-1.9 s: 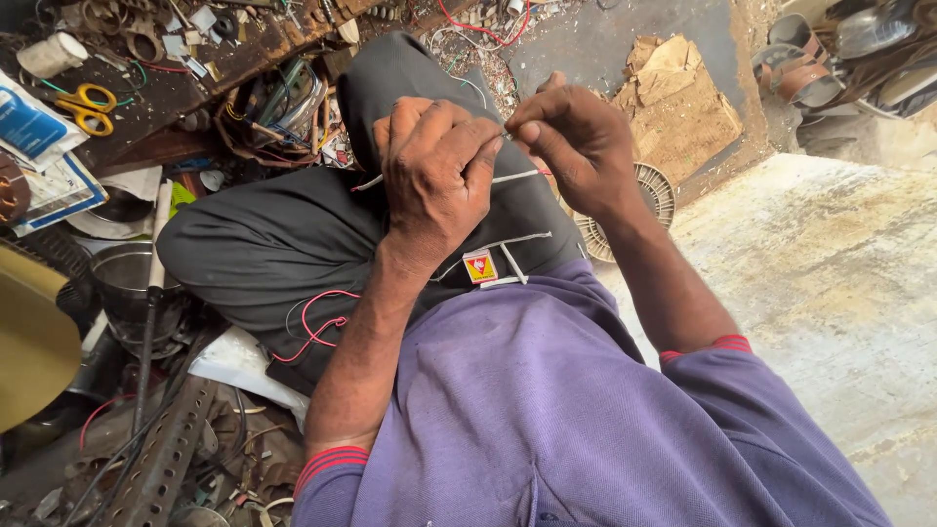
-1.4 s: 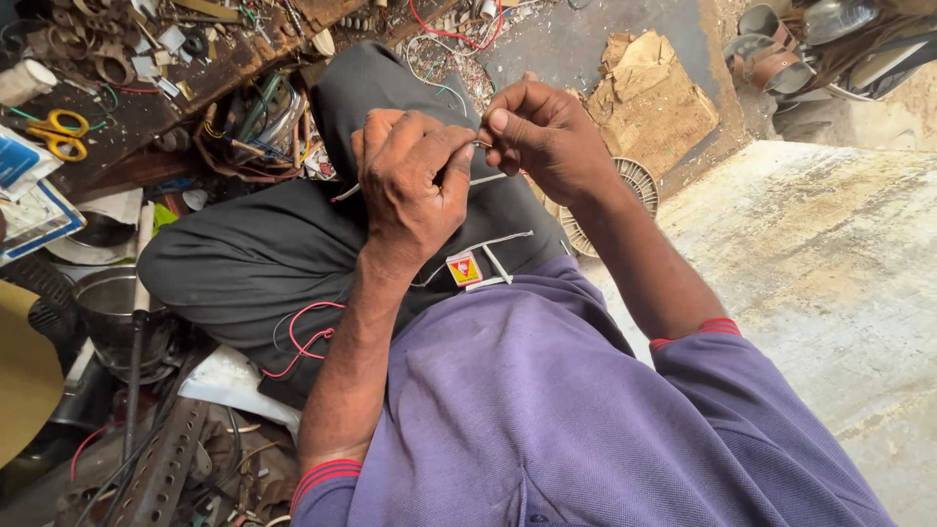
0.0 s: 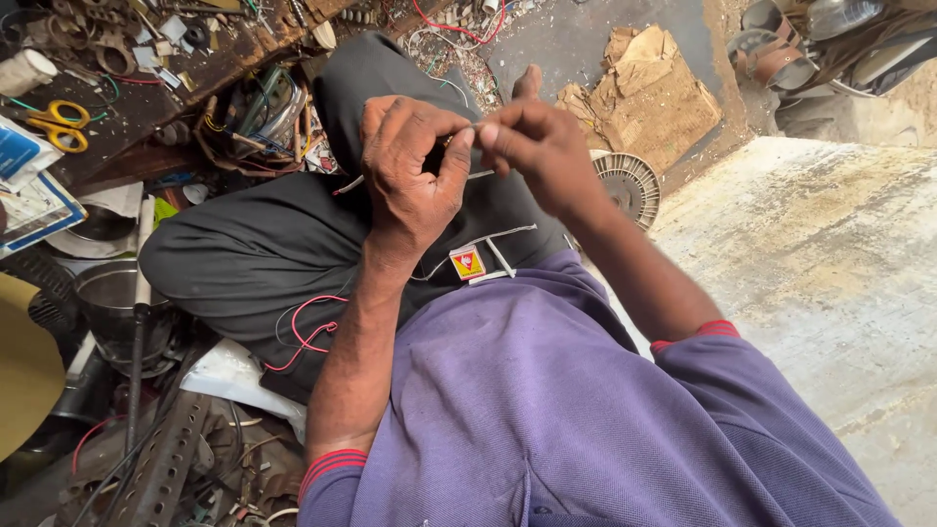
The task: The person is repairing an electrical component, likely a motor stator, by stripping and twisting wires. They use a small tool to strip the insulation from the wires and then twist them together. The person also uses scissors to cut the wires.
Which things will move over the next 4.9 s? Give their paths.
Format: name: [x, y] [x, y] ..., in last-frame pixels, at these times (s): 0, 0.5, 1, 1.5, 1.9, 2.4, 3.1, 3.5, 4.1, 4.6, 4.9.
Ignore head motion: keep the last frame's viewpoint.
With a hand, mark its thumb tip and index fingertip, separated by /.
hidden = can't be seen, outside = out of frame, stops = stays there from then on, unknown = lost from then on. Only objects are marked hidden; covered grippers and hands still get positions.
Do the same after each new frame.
left hand: [468, 129]/[461, 128] [461, 130]/[454, 126] [459, 136]/[451, 129] [456, 140]/[446, 139] [461, 147]/[451, 143] [461, 139]/[451, 133] [459, 146]/[447, 140] [458, 137]/[448, 136] [463, 140]/[459, 136] [470, 142]/[464, 133] [464, 135]/[460, 128]
right hand: [488, 133]/[484, 130] [482, 116]/[485, 110] [482, 124]/[488, 123] [485, 108]/[486, 105] [498, 111]/[500, 109] [489, 127]/[492, 107] [512, 95]/[509, 91] [474, 126]/[474, 121] [499, 124]/[487, 140] [477, 134]/[480, 123] [508, 154]/[513, 160]

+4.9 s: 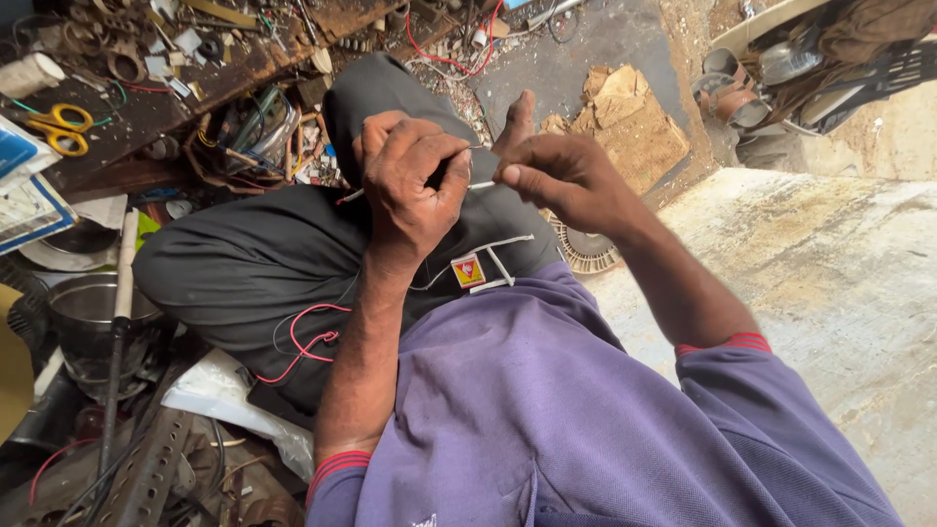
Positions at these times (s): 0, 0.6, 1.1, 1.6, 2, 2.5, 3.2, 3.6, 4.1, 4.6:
right hand: [507, 174]/[510, 181] [492, 142]/[495, 137] [481, 141]/[482, 137] [486, 182]/[482, 175] [491, 182]/[487, 180] [489, 149]/[492, 138] [484, 151]/[489, 130] [500, 136]/[495, 170] [478, 149]/[487, 142] [520, 117]/[504, 140]

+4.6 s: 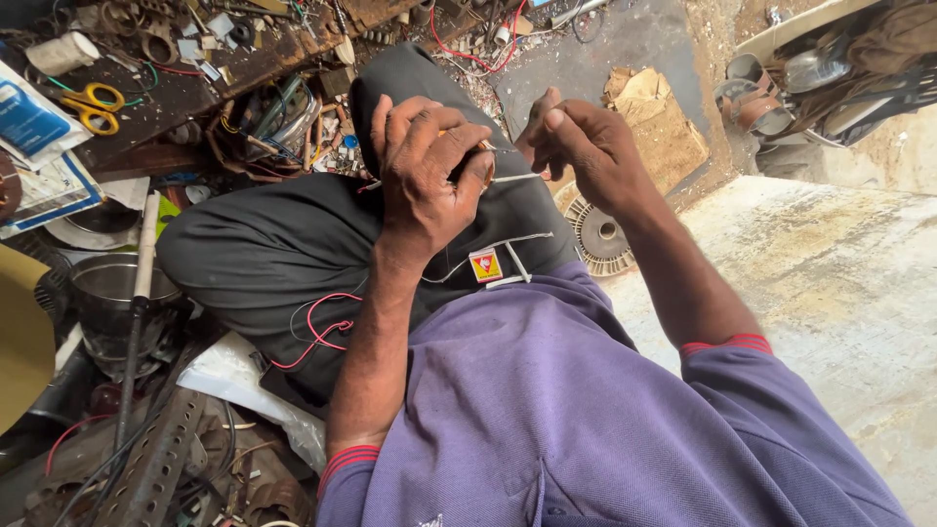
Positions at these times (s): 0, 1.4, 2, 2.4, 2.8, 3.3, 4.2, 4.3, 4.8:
orange-handled scissors: hidden hidden hidden hidden [601, 176] [519, 235] [496, 210] [495, 208] [527, 297]
small copper-wound motor stator: [463, 161] [436, 176] [428, 159] [441, 155] [456, 145] [453, 165] stops
left hand: [491, 157]/[486, 135] [271, 284]/[263, 277] [452, 202]/[448, 179] [480, 177]/[479, 165] [507, 173]/[500, 161] [439, 178]/[434, 167] [441, 186]/[436, 173] [442, 187]/[436, 174] [384, 188]/[381, 178]

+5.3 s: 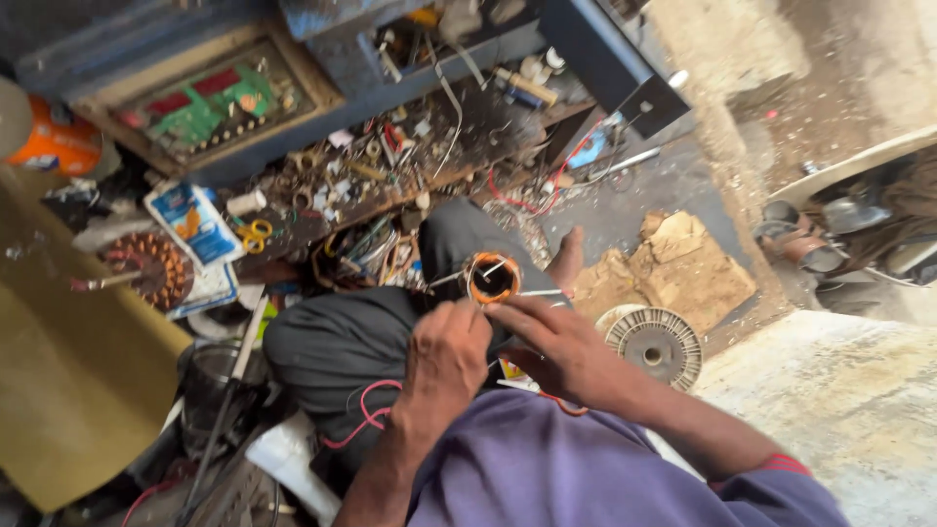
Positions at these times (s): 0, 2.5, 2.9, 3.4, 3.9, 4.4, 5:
small copper-wound motor stator: [492, 278] [492, 278] [492, 278] [507, 256] [506, 254] [511, 252] [514, 258]
left hand: [480, 329]/[482, 328] [363, 347]/[356, 342] [355, 350]/[355, 346] [474, 251]/[478, 231] [490, 243]/[489, 235] [512, 245]/[509, 236] [514, 239]/[509, 233]

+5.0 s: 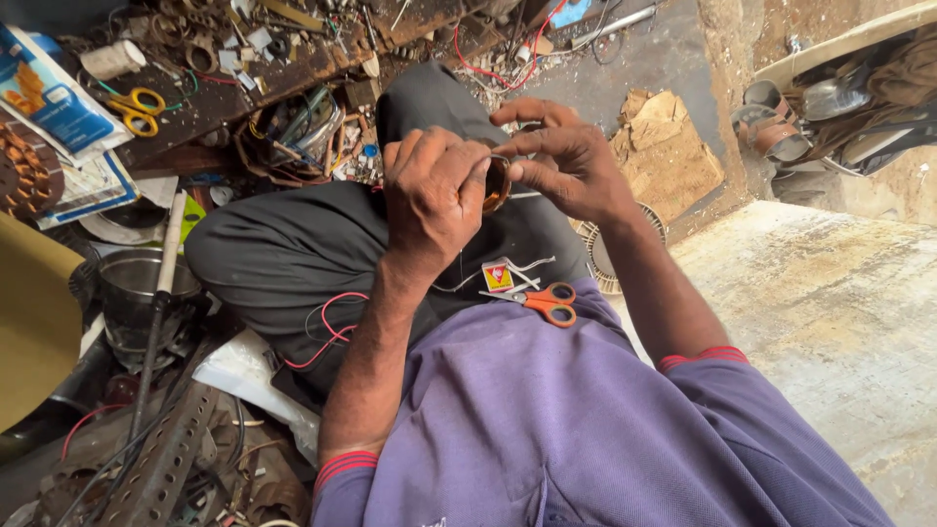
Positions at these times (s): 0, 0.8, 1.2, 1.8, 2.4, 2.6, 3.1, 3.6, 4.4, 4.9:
orange-handled scissors: [540, 302] [540, 302] [540, 302] [540, 302] [527, 297] [521, 298] [519, 334] [459, 317] [433, 318] [439, 322]
small copper-wound motor stator: [485, 180] [485, 178] [484, 176] [459, 181] stops
thin grey insulated wire: hidden hidden hidden [416, 186] [392, 181] [393, 191] [404, 220] [436, 246] [432, 241] [434, 230]
left hand: [488, 159]/[483, 152] [483, 152]/[476, 149] [481, 151]/[475, 146] [361, 218]/[356, 213] [341, 239]/[334, 238] [327, 245]/[329, 231] [356, 268]/[317, 252] [392, 284]/[347, 264] [375, 298]/[371, 289] [388, 295]/[383, 302]
right hand: [508, 177]/[500, 155] [489, 164]/[492, 141] [493, 170]/[491, 146] [498, 143]/[499, 138] [538, 312]/[523, 293] [532, 323]/[516, 287] [546, 348]/[493, 314] [486, 348]/[439, 302] [451, 346]/[410, 307] [454, 352]/[412, 310]

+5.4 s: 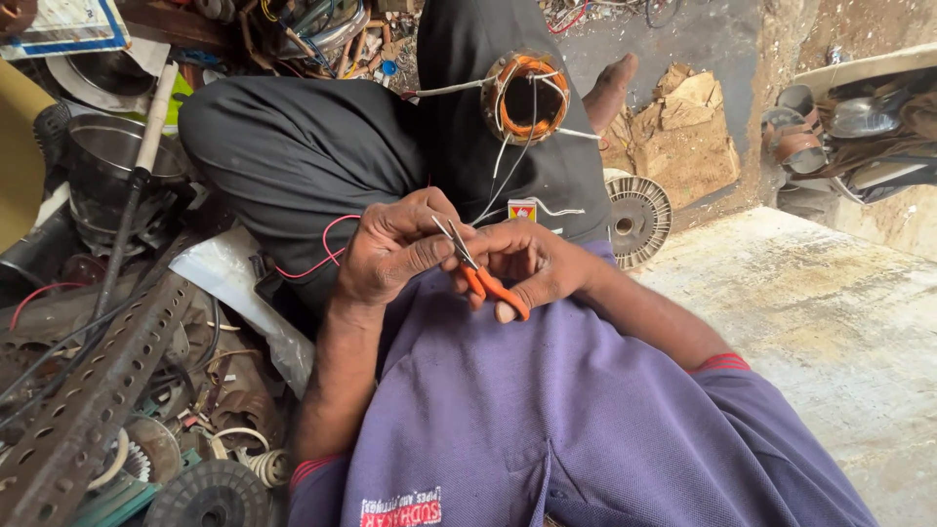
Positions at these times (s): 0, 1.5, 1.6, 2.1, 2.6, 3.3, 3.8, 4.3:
orange-handled scissors: [477, 274] hidden hidden hidden [576, 279] [576, 279] [551, 274] hidden
left hand: [448, 245]/[460, 236] [460, 196]/[452, 161] [463, 199]/[465, 168] [436, 172]/[431, 167] [483, 222]/[483, 210] [468, 239]/[466, 235] [461, 239]/[456, 238] [457, 241]/[452, 238]
right hand: [505, 323]/[447, 269] [564, 290]/[561, 284] [557, 283]/[559, 282] [556, 279]/[556, 272] [520, 270]/[528, 216] [550, 228]/[559, 216] [554, 281]/[550, 260] [547, 291]/[533, 259]

